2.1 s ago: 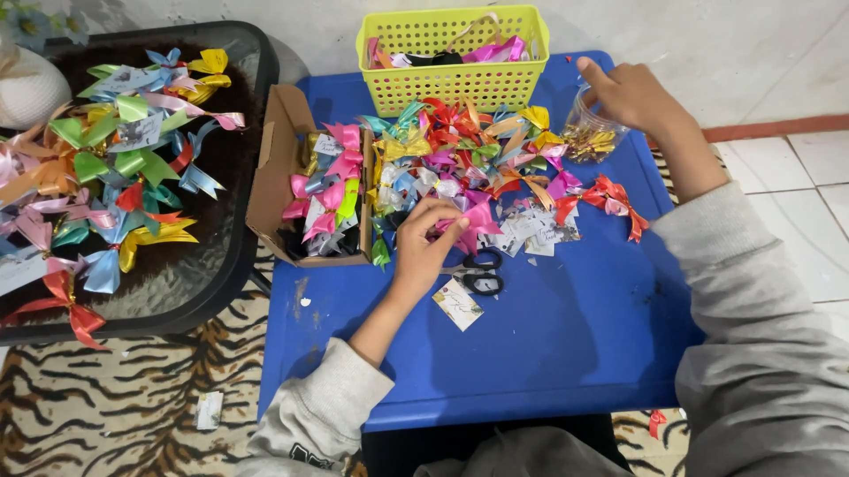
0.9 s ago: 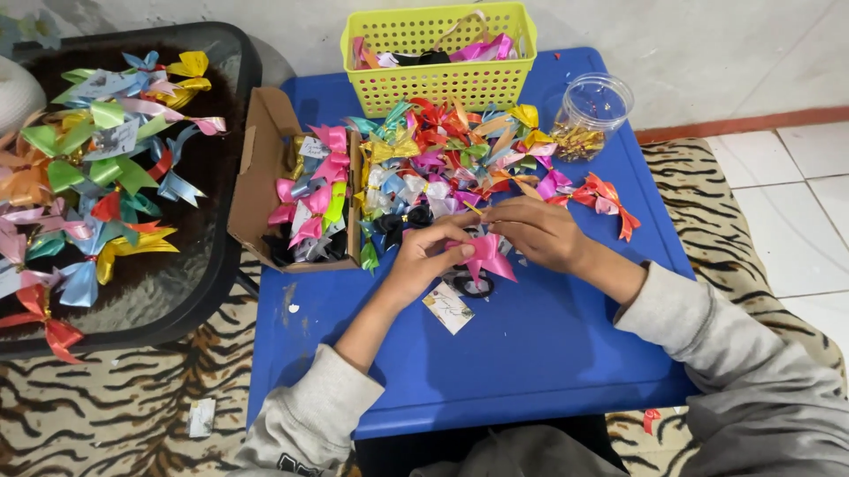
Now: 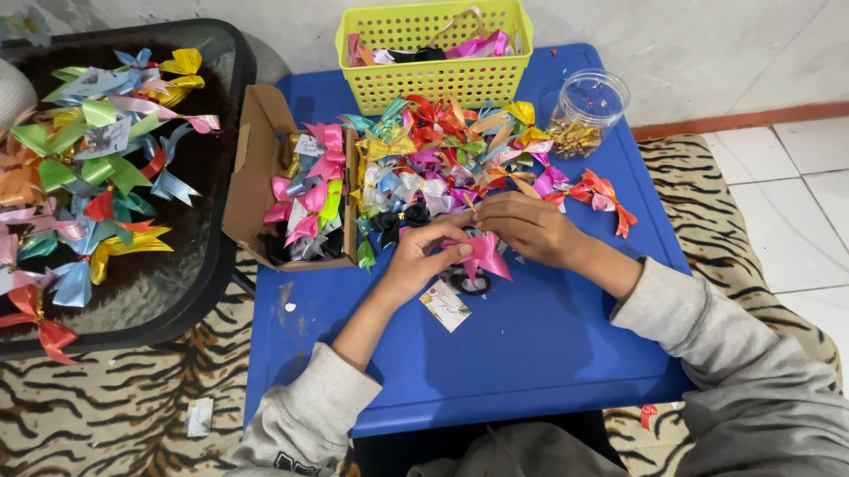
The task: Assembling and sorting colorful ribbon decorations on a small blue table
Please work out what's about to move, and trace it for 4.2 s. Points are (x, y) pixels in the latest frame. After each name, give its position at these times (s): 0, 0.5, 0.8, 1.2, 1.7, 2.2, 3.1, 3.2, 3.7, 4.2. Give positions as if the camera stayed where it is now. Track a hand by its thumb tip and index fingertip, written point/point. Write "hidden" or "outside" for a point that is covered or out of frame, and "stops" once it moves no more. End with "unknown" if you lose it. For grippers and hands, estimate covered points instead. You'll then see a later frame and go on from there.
pink ribbon bow: (479, 253) (478, 254) (477, 252) (481, 262) (472, 244) (430, 212) (462, 227) stops
gold twist tie: (471, 208) (472, 212) (473, 210) (475, 218) (473, 213) (465, 222) (462, 225) stops
left hand: (472, 252)/(470, 247) (471, 251)/(469, 247) (472, 253)/(471, 248) (477, 261)/(476, 254) (469, 243)/(468, 240) (422, 204)/(424, 202) (454, 226)/(455, 224) (453, 226)/(456, 225) (453, 230)/(460, 224) (461, 231)/(460, 226)
right hand: (485, 221)/(478, 221) (482, 223)/(478, 221) (482, 222)/(476, 220) (480, 222)/(479, 219) (479, 215)/(474, 210) (472, 229)/(467, 219) (469, 247)/(473, 173) (466, 246)/(461, 200) (470, 239)/(469, 226) (469, 240)/(464, 204)

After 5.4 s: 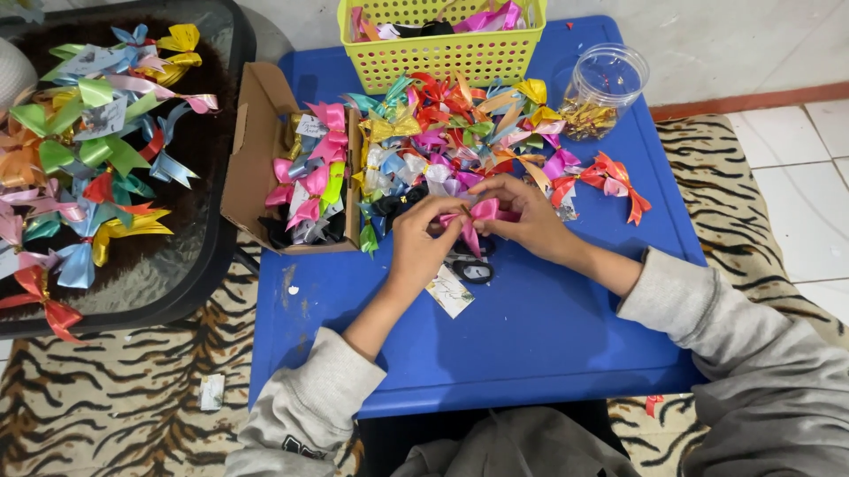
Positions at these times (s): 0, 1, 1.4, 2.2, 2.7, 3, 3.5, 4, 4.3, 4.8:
right hand: (478, 228)/(474, 192) (475, 231)/(473, 204) (475, 226)/(476, 216) (474, 230)/(473, 222) (476, 225)/(476, 219) (479, 222)/(478, 217) (475, 218)/(470, 213) stops

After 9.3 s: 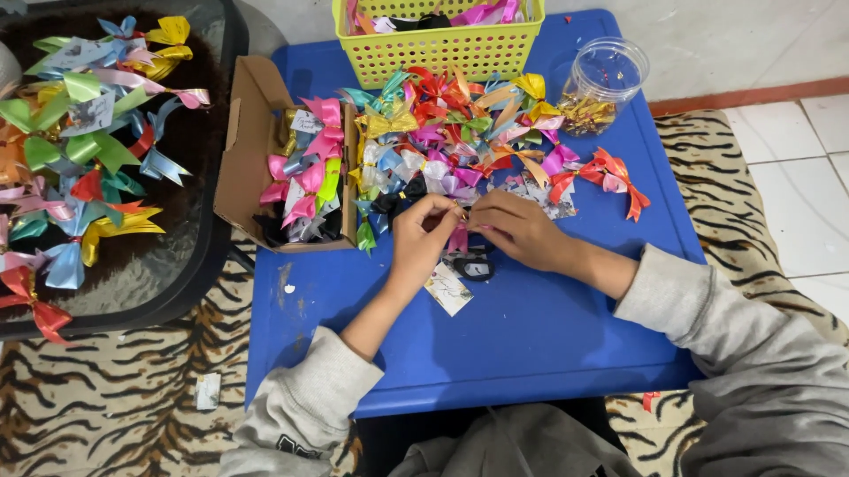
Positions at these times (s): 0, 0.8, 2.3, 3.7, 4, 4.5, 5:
right hand: (471, 220)/(468, 219) (474, 232)/(470, 230) (479, 217)/(475, 218) (477, 224)/(472, 219) (481, 225)/(474, 221) (477, 215)/(478, 204) (483, 212)/(477, 191)

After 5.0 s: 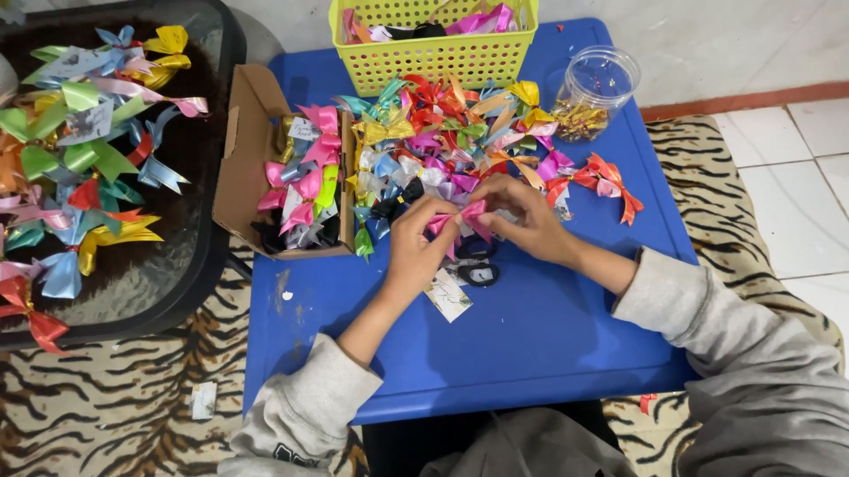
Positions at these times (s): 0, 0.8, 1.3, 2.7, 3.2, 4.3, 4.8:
pink ribbon bow: (460, 221) (461, 223) (459, 219) (430, 224) (433, 221) (454, 238) (460, 238)
gold twist tie: (459, 217) hidden hidden (430, 223) (432, 219) hidden hidden
left hand: (457, 218)/(461, 220) (465, 219)/(467, 220) (461, 216)/(464, 216) (411, 185)/(417, 174) (421, 210)/(424, 199) (454, 224)/(447, 223) (460, 222)/(466, 220)
right hand: (478, 216)/(472, 195) (481, 212)/(479, 184) (480, 215)/(479, 184) (484, 198)/(476, 180) (479, 201)/(471, 190) (477, 205)/(466, 195) (474, 207)/(463, 201)

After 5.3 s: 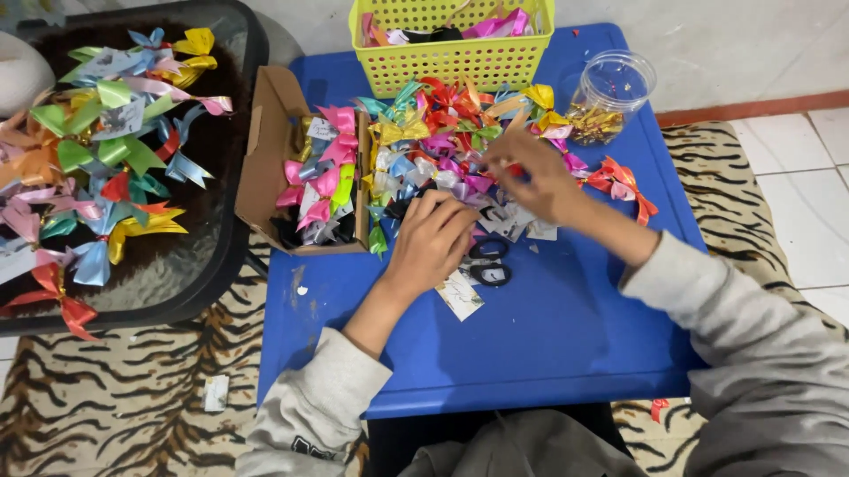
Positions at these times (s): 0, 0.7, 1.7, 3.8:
right hand: (492, 165)/(481, 154) (463, 56)/(498, 58) (479, 91)/(501, 63) unknown

